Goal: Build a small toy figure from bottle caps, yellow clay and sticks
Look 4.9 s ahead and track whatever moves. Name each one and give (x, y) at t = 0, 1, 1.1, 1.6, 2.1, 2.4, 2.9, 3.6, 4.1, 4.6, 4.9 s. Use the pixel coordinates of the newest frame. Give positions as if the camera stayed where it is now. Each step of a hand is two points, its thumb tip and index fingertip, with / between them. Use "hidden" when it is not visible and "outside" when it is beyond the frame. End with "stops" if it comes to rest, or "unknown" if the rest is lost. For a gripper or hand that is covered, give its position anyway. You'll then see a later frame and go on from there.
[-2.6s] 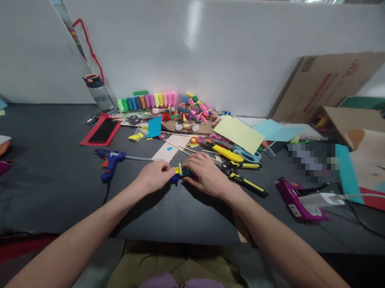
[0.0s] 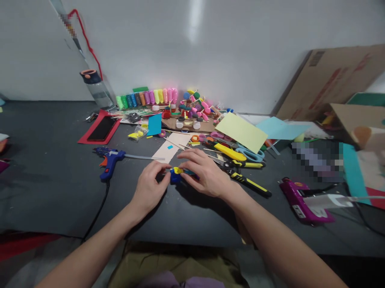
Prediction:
toy figure of bottle caps, yellow clay and sticks: (179, 174) (182, 173) (182, 173) (183, 173) (182, 173) (182, 173) (186, 172) (192, 148) (196, 147) (196, 156) (193, 161)
left hand: (168, 172)/(172, 169) (175, 172)/(176, 168) (173, 169)/(176, 168) (178, 167)/(179, 172) (174, 165)/(175, 162) (174, 176)/(174, 168) (177, 179)/(178, 167) (185, 157)/(182, 151) (182, 149)/(182, 145) (176, 145)/(185, 149) (184, 152)/(187, 158)
right hand: (182, 174)/(179, 171) (182, 177)/(176, 165) (182, 177)/(177, 164) (183, 177)/(178, 165) (182, 178)/(179, 162) (183, 176)/(177, 163) (194, 166)/(190, 152) (211, 148)/(208, 142) (212, 147)/(208, 145) (214, 149)/(205, 152) (210, 150)/(201, 157)

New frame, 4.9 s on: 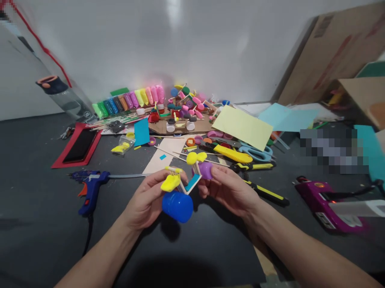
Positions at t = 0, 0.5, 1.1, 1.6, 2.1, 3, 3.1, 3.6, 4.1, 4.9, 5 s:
toy figure of bottle caps, yellow clay and sticks: (188, 186) (191, 196) (195, 205) (191, 192) stops
left hand: (174, 180)/(180, 182) (183, 193)/(189, 192) (199, 209)/(208, 204) (193, 196)/(207, 189) (191, 196)/(207, 192) (194, 196)/(206, 195) (195, 196)/(207, 197) (197, 199)/(207, 205) (193, 196)/(198, 205) (194, 196)/(200, 206) (195, 196)/(203, 205)
right hand: (209, 168)/(198, 173) (202, 169)/(193, 178) (193, 174)/(186, 179) (217, 194)/(197, 191) (212, 193)/(196, 194) (199, 207)/(196, 187) (199, 205)/(196, 187) (198, 210)/(197, 188) (204, 199)/(199, 183) (200, 203)/(200, 185) (201, 201)/(198, 190)

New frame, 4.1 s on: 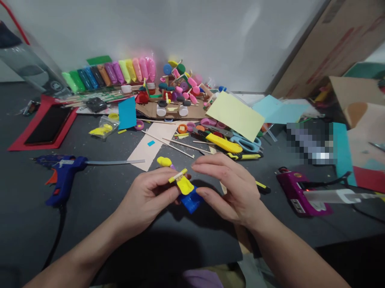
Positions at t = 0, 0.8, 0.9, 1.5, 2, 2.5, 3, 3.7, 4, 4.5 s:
toy figure of bottle caps, yellow clay and sticks: (182, 182) (182, 182) (183, 182) (183, 184) (183, 183) (174, 169) stops
left hand: (183, 185)/(187, 195) (184, 185)/(189, 195) (184, 185)/(192, 194) (183, 186)/(189, 197) (183, 186)/(188, 196) (170, 174)/(179, 165) (173, 176)/(178, 164) (174, 178)/(180, 169) (173, 175)/(179, 173) (173, 175)/(178, 174)
right hand: (195, 188)/(191, 172) (190, 193)/(191, 174) (191, 190)/(189, 180) (192, 186)/(186, 190) (192, 195)/(189, 193) (186, 180)/(183, 164) (180, 182)/(180, 168) (182, 167)/(183, 170) (181, 168)/(180, 171) (179, 167)/(179, 172)

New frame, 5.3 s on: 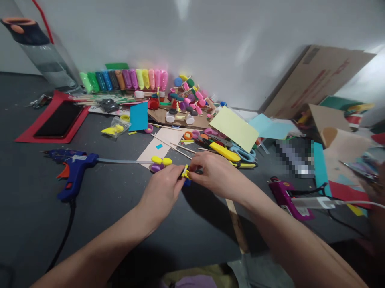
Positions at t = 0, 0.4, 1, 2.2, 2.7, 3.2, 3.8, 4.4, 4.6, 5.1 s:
toy figure of bottle caps, yellow clay and sticks: (184, 173) (184, 172) (185, 173) (185, 173) (184, 173) (184, 172) (185, 174) (185, 174) (185, 174) (173, 173)
left hand: (181, 178)/(186, 174) (182, 178)/(186, 174) (183, 177)/(187, 169) (183, 178)/(187, 169) (182, 178)/(187, 171) (182, 179)/(188, 172) (183, 178)/(187, 169) (183, 179)/(187, 169) (185, 181)/(186, 167) (156, 145)/(155, 136)
right hand: (191, 173)/(191, 176) (194, 166)/(191, 170) (193, 179)/(191, 175) (193, 175)/(193, 178) (192, 181)/(189, 178) (193, 179)/(188, 177) (197, 176)/(194, 178) (197, 176)/(195, 179) (199, 176)/(197, 177) (186, 188)/(189, 175)

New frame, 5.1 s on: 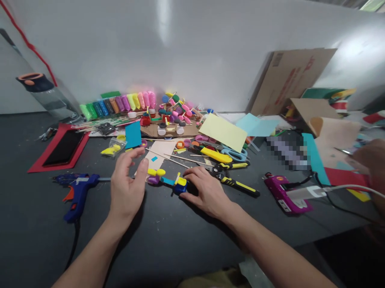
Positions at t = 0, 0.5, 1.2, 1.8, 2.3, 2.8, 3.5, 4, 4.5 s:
toy figure of bottle caps, yellow clay and sticks: (168, 182) (172, 190) (171, 189) (171, 190) (170, 190) (170, 190) (170, 189) (170, 190) (178, 190)
thin wooden stick: (189, 159) (189, 159) (189, 159) (189, 159) (189, 159) (174, 157) (194, 153) (184, 147) (184, 147)
left hand: (145, 159)/(145, 151) (159, 162)/(159, 162) (171, 174)/(175, 171) (172, 175)/(177, 171) (167, 177)/(177, 171) (170, 179)/(180, 168) (171, 175)/(177, 167) (173, 174)/(178, 167) (169, 172)/(175, 167)
right hand: (181, 195)/(182, 182) (189, 177)/(179, 174) (183, 168)/(186, 170) (178, 175)/(179, 170) (185, 164)/(185, 158) (176, 157)/(177, 150) (194, 136)/(196, 132) (182, 190)/(185, 177) (183, 180)/(181, 174)

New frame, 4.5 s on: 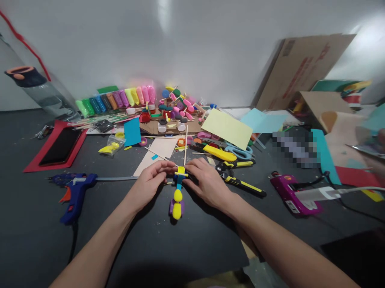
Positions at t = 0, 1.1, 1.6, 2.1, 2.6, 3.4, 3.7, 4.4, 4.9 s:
toy figure of bottle caps, yellow clay and sticks: (179, 190) (180, 191) (180, 192) (180, 191) (179, 192) (178, 192) (179, 192) (178, 198) (183, 199)
left hand: (170, 171)/(176, 166) (173, 174)/(178, 165) (171, 175)/(178, 164) (171, 176)/(177, 165) (172, 178)/(178, 167) (171, 177)/(178, 166) (168, 175)/(174, 166) (164, 173)/(171, 166) (172, 183)/(180, 170)
right hand: (184, 180)/(182, 173) (189, 175)/(181, 172) (191, 175)/(180, 174) (191, 163)/(189, 166) (179, 171)/(181, 166) (182, 164)/(184, 166) (192, 172)/(187, 167) (189, 184)/(178, 175) (186, 176)/(184, 174)

